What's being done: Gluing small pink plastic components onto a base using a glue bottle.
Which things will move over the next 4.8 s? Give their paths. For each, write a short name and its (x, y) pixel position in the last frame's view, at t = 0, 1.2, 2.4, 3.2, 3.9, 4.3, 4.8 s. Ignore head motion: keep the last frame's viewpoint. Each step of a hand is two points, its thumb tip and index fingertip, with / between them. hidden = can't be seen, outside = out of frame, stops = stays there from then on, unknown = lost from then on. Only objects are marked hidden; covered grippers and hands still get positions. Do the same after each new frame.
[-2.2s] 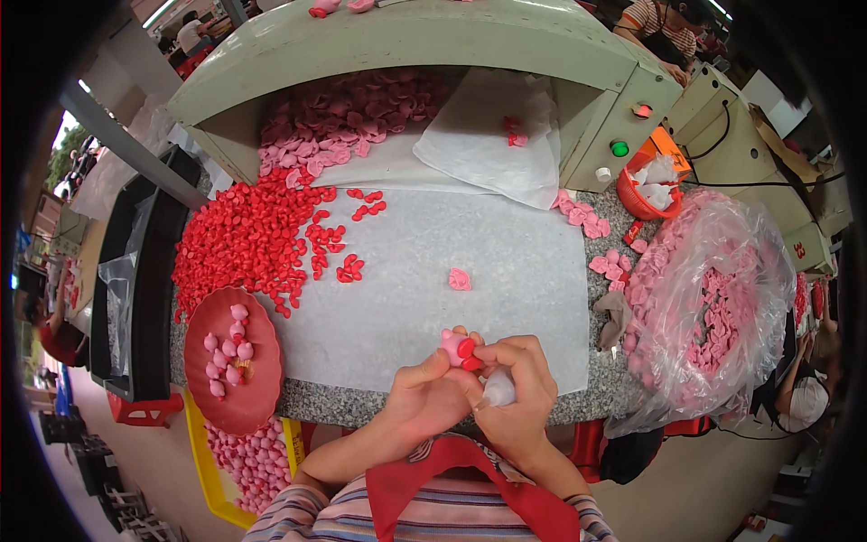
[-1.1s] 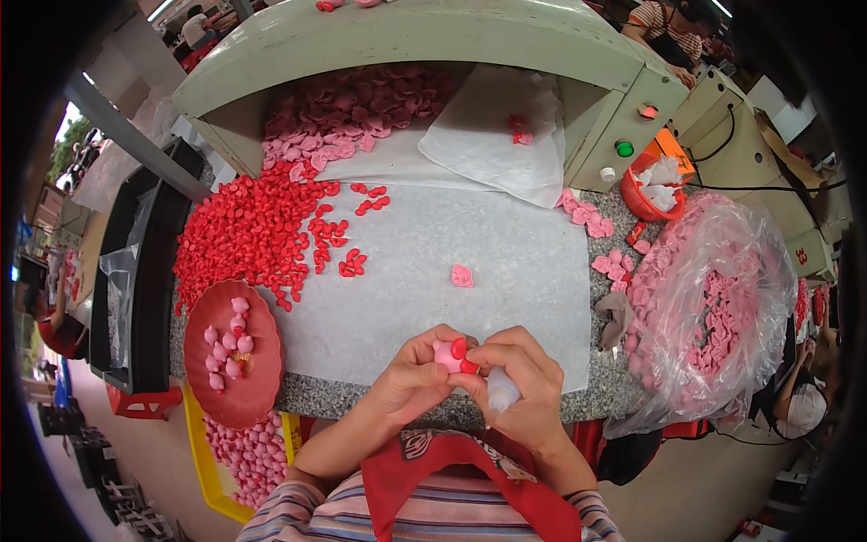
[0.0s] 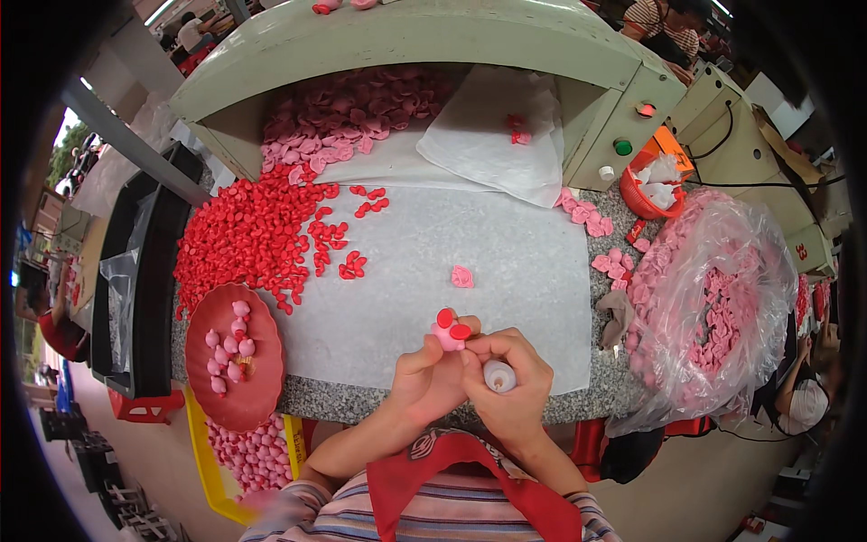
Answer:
translucent glue bottle: (499, 377) (504, 391) (523, 355) (506, 364) (512, 373) stops
round pink toy with red feet: (450, 331) (454, 359) (457, 354) (450, 358) (467, 359) (470, 366) (471, 365)
left hand: (425, 343)/(453, 319) (440, 381)/(458, 343) (473, 374)/(462, 338) (462, 367)/(451, 339) (453, 374)/(459, 354) (457, 380)/(459, 365) (458, 379)/(464, 366)
right hand: (467, 356)/(477, 347) (457, 376)/(479, 356) (485, 354)/(479, 341) (465, 358)/(465, 351) (466, 374)/(469, 342) stops

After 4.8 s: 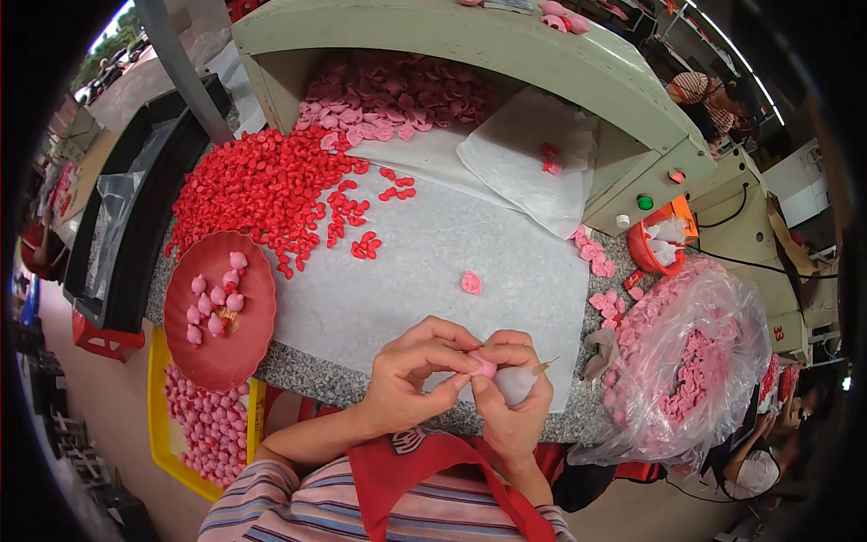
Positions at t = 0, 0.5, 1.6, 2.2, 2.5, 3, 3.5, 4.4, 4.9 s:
translucent glue bottle: (516, 382) (515, 381) (512, 387) (500, 340) (492, 342) (546, 370) (537, 351) (502, 420) (503, 416)
round pink toy with red feet: (482, 367) (482, 365) (464, 354) (238, 265) (246, 295) stops
pink toy base with red feet: (551, 167) (551, 167) (551, 167) (551, 167) (551, 167) (555, 165) (465, 329) (452, 338) (452, 335)
left hand: (463, 379)/(475, 367) (461, 378)/(474, 366) (442, 345)/(461, 326) (262, 271)/(258, 258) (477, 158)/(477, 147) (561, 174)/(547, 165) (452, 317)/(464, 303) (443, 366)/(448, 316) (442, 364)/(449, 314)
right hand: (471, 377)/(483, 354) (474, 378)/(483, 354) (465, 374)/(483, 348) (468, 334)/(475, 316) (469, 343)/(477, 323) (525, 365)/(533, 351) (518, 358)/(540, 327) (479, 409)/(502, 389) (480, 407)/(504, 383)

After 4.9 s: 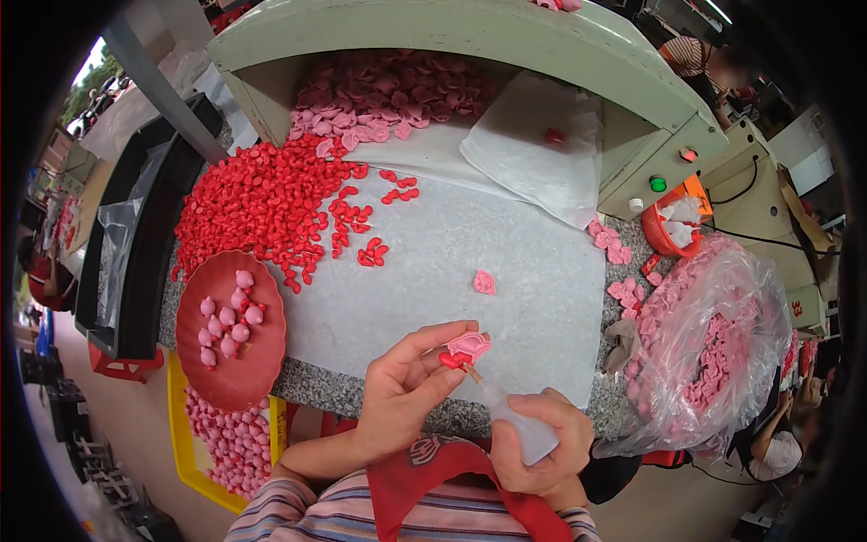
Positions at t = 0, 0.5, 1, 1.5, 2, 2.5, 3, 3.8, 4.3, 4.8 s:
right hand: (498, 419)/(521, 396) (499, 420)/(518, 397) (499, 415)/(518, 392) (496, 420)/(516, 396) (496, 417)/(517, 395) (503, 410)/(526, 391) (511, 407)/(534, 392) (513, 412)/(533, 394) (502, 415)/(521, 399) (502, 420)/(520, 402)

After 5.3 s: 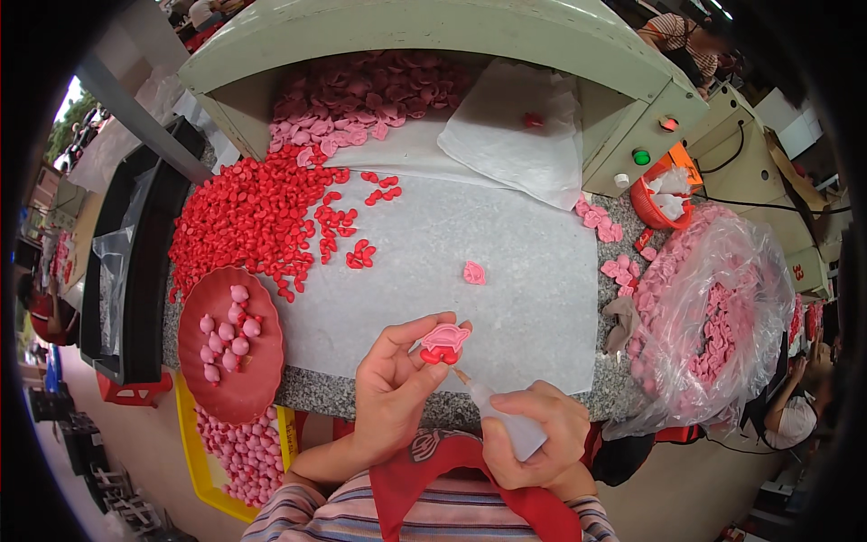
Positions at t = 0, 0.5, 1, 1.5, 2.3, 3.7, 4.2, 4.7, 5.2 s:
translucent glue bottle: (511, 424) (552, 311) (597, 257) (555, 311) (568, 324) (514, 403) (508, 411) (494, 418) (485, 430)
pink toy base with red feet: (443, 343) (430, 327) (436, 330) (469, 340) (466, 335) (477, 353) (479, 354) (473, 357) (468, 361)
pink plastic half shell: hidden hidden (574, 253) (528, 303) (532, 314) (484, 357) (484, 358) (477, 361) (471, 364)
left hand: (445, 368)/(435, 317) (412, 335)/(421, 301) (416, 334)/(428, 307) (444, 338)/(462, 317) (443, 346)/(457, 315) (461, 373)/(474, 340) (462, 374)/(474, 340) (465, 371)/(471, 351) (462, 382)/(460, 366)
right hand: (488, 417)/(504, 395) (549, 323)/(556, 297) (577, 257)/(582, 260) (545, 305)/(548, 295) (536, 319)/(531, 306) (477, 369)/(494, 350) (475, 368)/(493, 355) (472, 369)/(488, 362) (472, 389)/(478, 373)

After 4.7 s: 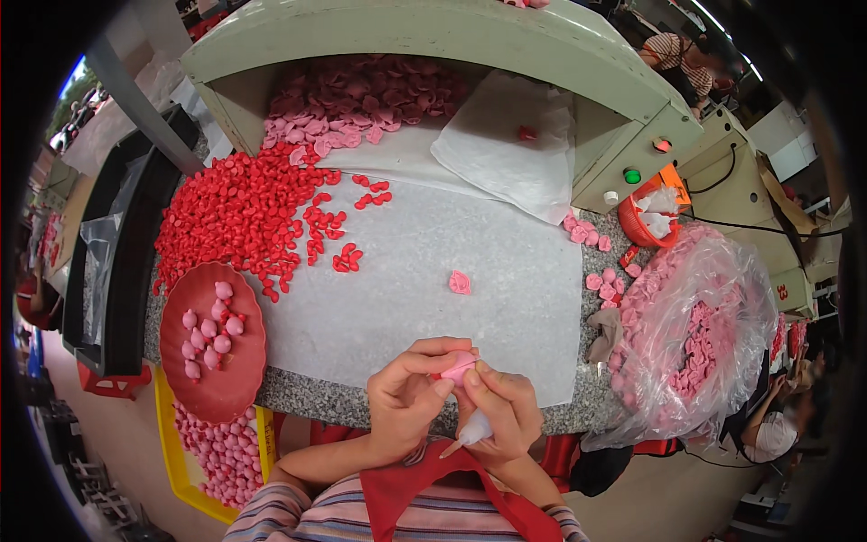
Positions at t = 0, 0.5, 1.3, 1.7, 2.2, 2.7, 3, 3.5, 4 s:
translucent glue bottle: (475, 428) (466, 440) (512, 402) (506, 375) (482, 396) (485, 396) (478, 388) (481, 393) (484, 385)
pink toy base with red feet: (457, 367) (453, 371) (459, 377) (459, 368) (456, 352) (453, 356) (450, 347) (449, 339) (447, 340)
pink plastic half shell: (461, 371) (456, 374) (460, 379) (459, 369) (449, 353) (447, 359) (444, 351) (443, 344) (442, 344)
left hand: (449, 381)/(455, 362) (445, 392)/(444, 376) (429, 374)/(448, 347) (456, 379)/(457, 348) (420, 342)/(458, 331) (435, 362)/(460, 339) (432, 347)/(458, 332) (418, 336)/(445, 333) (435, 352)/(447, 333)
right hand: (455, 379)/(472, 373) (454, 399)/(462, 383) (471, 385)/(485, 378) (472, 369)/(481, 360) (466, 377)/(477, 355) (448, 378)/(473, 360) (444, 366)/(468, 350) (455, 365)/(466, 361) (457, 363)/(470, 358)

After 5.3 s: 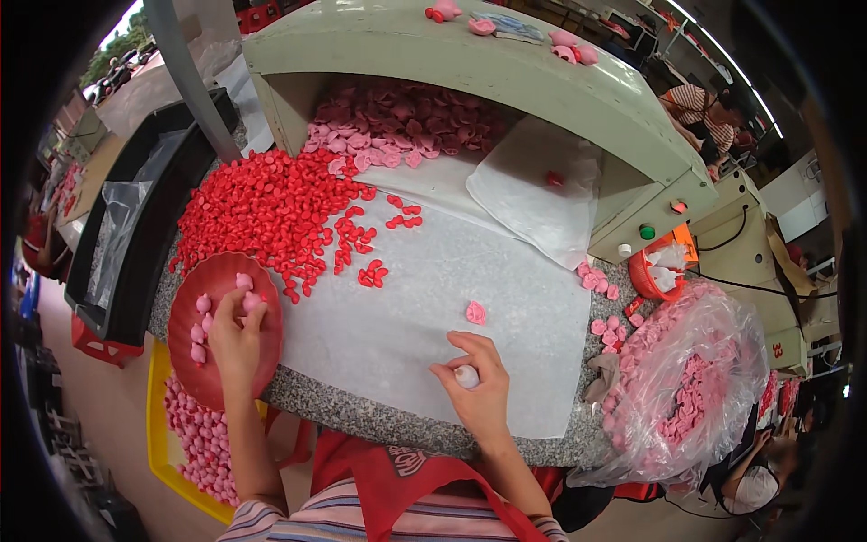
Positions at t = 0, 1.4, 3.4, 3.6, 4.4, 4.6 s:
translucent glue bottle: (466, 377) (513, 395) (516, 460) stops
pink toy base with red feet: (554, 179) (468, 362) (463, 378) (466, 382) stops
left hand: (268, 306)/(252, 285) (461, 371)/(470, 337) (441, 392)/(457, 350) (444, 395)/(460, 353) (445, 397)/(462, 357) unknown
right hand: (437, 369)/(451, 341) (484, 387)/(504, 358) (497, 448)/(518, 431) (491, 446)/(513, 428) stops

